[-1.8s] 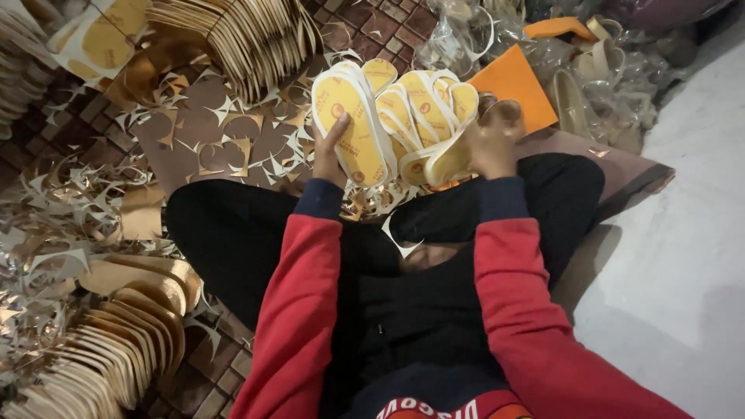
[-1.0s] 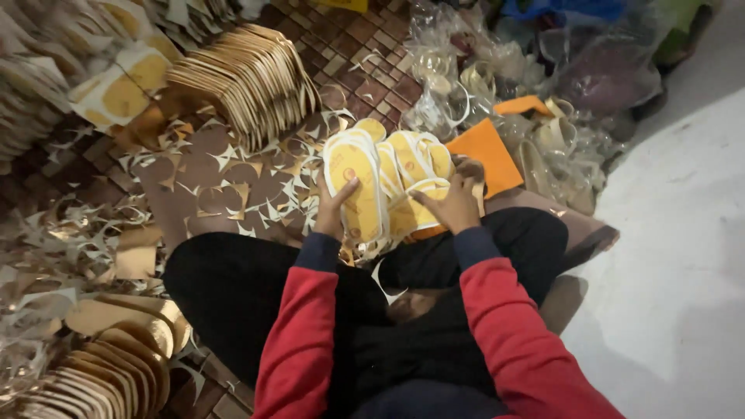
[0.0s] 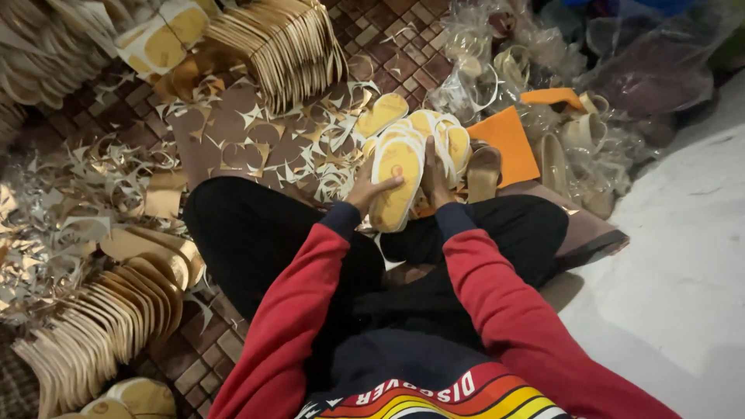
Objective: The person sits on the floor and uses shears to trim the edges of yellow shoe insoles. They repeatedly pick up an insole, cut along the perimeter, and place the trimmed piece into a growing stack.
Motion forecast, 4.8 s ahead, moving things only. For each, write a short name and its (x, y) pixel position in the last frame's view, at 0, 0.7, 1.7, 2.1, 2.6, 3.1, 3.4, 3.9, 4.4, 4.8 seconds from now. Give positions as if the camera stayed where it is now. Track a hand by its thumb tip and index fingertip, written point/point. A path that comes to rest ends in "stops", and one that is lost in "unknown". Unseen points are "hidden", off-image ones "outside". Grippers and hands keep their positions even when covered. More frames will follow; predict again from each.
thick stack of yellow insoles: (396, 180) (384, 156) (341, 138) (329, 121) (320, 108) (325, 114) stops
clump of trimmed scraps: (371, 216) (371, 216) (374, 206) (391, 171) (365, 205) (374, 191) (387, 167) (389, 166) (358, 201) (358, 201)
left hand: (408, 183)/(390, 153) (401, 165)/(375, 137) (351, 141)/(330, 125) (341, 126)/(320, 102) (330, 112)/(315, 88) (333, 118)/(314, 97) (331, 118)/(313, 96) (333, 118)/(314, 96) (330, 117)/(312, 93) (336, 119)/(317, 91)
right hand: (425, 128)/(412, 139) (408, 147)/(409, 133) (374, 192)/(379, 179) (414, 151)/(417, 144) (385, 220)/(370, 197) (403, 184)/(386, 178) (409, 152)/(407, 156) (428, 146)/(418, 147) (403, 217)/(421, 208) (401, 212)/(402, 209)

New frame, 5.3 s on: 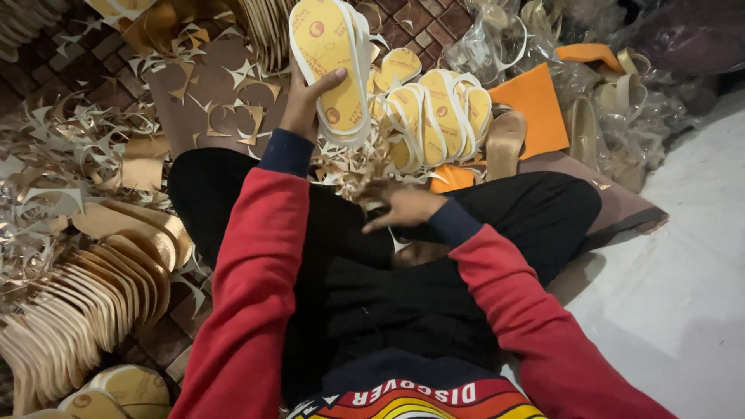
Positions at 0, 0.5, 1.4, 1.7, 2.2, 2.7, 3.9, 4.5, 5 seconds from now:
thick stack of yellow insoles: (331, 70) (333, 75) (354, 78) (355, 80) (356, 81) (361, 85) (416, 143) (428, 186) (409, 172)
left hand: (341, 74)/(313, 41) (346, 80)/(324, 53) (359, 87)/(341, 58) (359, 89)/(342, 59) (360, 91)/(342, 60) (367, 95)/(344, 60) (422, 177)/(422, 121) (409, 229)/(435, 182) (418, 207)/(415, 130)
right hand: (372, 226)/(360, 194) (408, 218)/(406, 167) (400, 166)/(413, 161) (407, 157)/(409, 155) (408, 152)/(409, 157) (419, 146)/(414, 145) (445, 123)/(444, 110) (459, 106)/(462, 103) (460, 137)/(438, 117)

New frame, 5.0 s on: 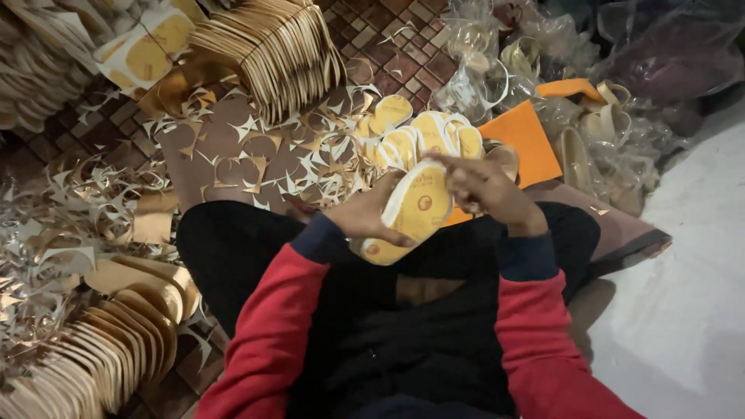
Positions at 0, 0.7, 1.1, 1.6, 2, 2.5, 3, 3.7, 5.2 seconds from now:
thick stack of yellow insoles: (410, 209) (382, 194) (382, 196) (388, 195) (384, 196) (379, 188) stops
second stack of yellow insoles: hidden hidden hidden (434, 133) (438, 142) (466, 164) (354, 86) (382, 102) (315, 82)
single yellow insole: (388, 114) (388, 114) (388, 114) (388, 114) (388, 114) (388, 114) (388, 114) hidden (387, 87)
left hand: (418, 247)/(410, 173) (411, 200)/(363, 169) (399, 207)/(392, 190) (406, 209)/(392, 209) (398, 206)/(388, 203) (449, 185)/(423, 108) (359, 78)/(354, 70) (388, 109)/(377, 82) (325, 60)/(309, 64)
right hand: (452, 178)/(432, 160) (390, 190)/(392, 183) (399, 192)/(398, 188) (417, 167)/(448, 137) (425, 170)/(442, 138) (467, 159)/(465, 111) (404, 160)/(412, 162) (416, 117)/(435, 117) (378, 106)/(404, 109)

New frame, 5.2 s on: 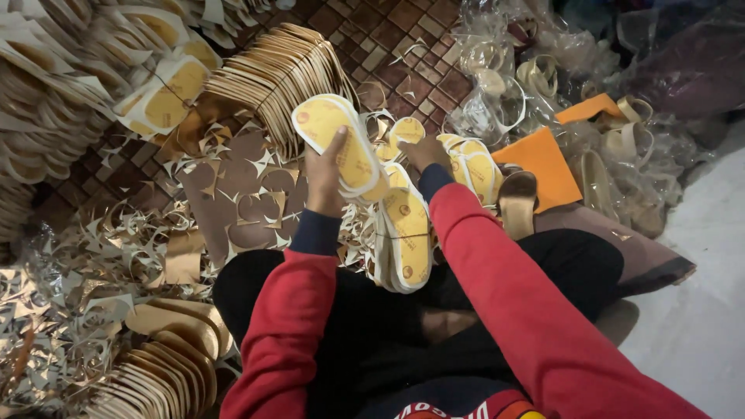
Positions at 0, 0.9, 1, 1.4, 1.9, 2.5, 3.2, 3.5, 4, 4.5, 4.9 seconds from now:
second stack of yellow insoles: (338, 144) (366, 143) (372, 145) (393, 163) (395, 163) (394, 167) (419, 210) (417, 197) (396, 169) (420, 190) (456, 196)
single yellow insole: (405, 134) (440, 120) (426, 127) (403, 154) (400, 162) (398, 164) hidden hidden hidden hidden hidden
left hand: (348, 128)/(331, 125) (375, 146)/(371, 130) (377, 147)/(379, 132) (416, 179)/(403, 142) (416, 181)/(400, 147) (413, 183)/(396, 152) (433, 203)/(430, 192) (427, 202)/(426, 183) (420, 178)/(408, 152) (415, 172)/(383, 145) (458, 215)/(430, 166)
right hand: (395, 146)/(420, 144) (451, 94)/(442, 88) (441, 97)/(437, 85) (438, 116)/(428, 100) (433, 173)/(434, 170) (462, 144)/(460, 149) (439, 234)/(431, 218) (418, 219)/(412, 177) (439, 161)/(438, 151) (407, 206)/(453, 149) (448, 167)/(470, 159)

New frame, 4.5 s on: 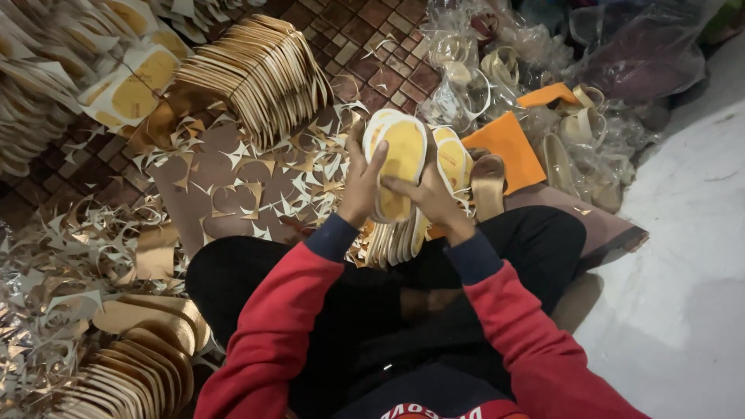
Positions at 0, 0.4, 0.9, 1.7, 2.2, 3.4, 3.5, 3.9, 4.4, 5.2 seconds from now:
thick stack of yellow insoles: (393, 239) (393, 239) (405, 219) (399, 196) (400, 200) (409, 204) (409, 203) (410, 204) (412, 202) (412, 174)
second stack of yellow insoles: (395, 165) (430, 172) (467, 169) (429, 167) (419, 126) (416, 161) (413, 160) (411, 165) stops
small bunch of yellow insoles: (452, 161) (452, 161) (452, 161) (452, 161) (452, 161) (452, 161) (452, 161) (452, 161) (452, 161) (454, 139)
left hand: (389, 144)/(358, 123) (432, 187)/(404, 144) (437, 231)/(401, 165) (396, 201)/(385, 167) (391, 197)/(389, 185) (416, 180)/(393, 190) (415, 182)/(394, 191) (413, 183)/(395, 188) (413, 186)/(395, 190) (404, 181)/(388, 180)
right hand: (383, 182)/(425, 127) (421, 142)/(442, 139) (471, 159)/(484, 149) (443, 144)/(431, 143) (427, 107)/(416, 108) (408, 154)/(430, 142) (416, 151)/(436, 137) (418, 155)/(437, 140) (418, 196)/(421, 189) (438, 159)/(460, 144)

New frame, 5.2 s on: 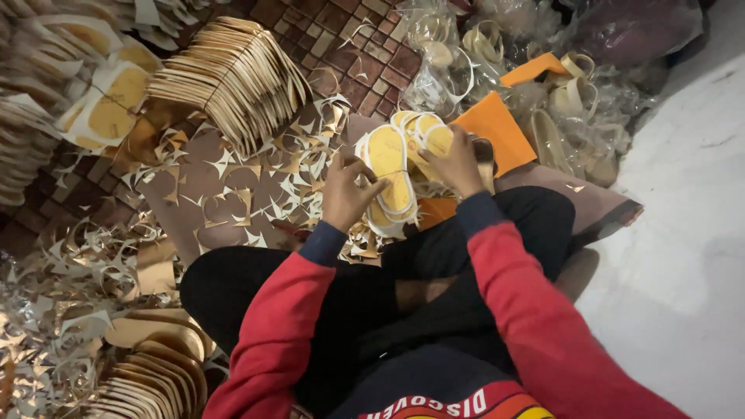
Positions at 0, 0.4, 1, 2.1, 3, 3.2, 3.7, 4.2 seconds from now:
thick stack of yellow insoles: (389, 177) (382, 177) (385, 181) (333, 232) stops
second stack of yellow insoles: (388, 166) (379, 168) (384, 170) (308, 202) stops
small bunch of yellow insoles: (426, 140) (421, 137) (419, 140) (426, 180) (412, 193) (412, 193) (380, 185) (383, 185)
thin dark string: (392, 172) (384, 173) (388, 176) (330, 230) stops
left hand: (385, 181)/(370, 180) (378, 187)/(361, 186) (385, 189)/(367, 185) (444, 203)/(417, 158) (417, 195)/(408, 173) (415, 198)/(411, 177) (386, 177)/(377, 167) (384, 176)/(381, 167)
right hand: (421, 150)/(444, 132) (415, 163)/(444, 130) (422, 164)/(435, 133) (435, 194)/(449, 158) (438, 171)/(427, 163) (442, 166)/(427, 160) (458, 171)/(456, 173) (410, 194)/(416, 179)

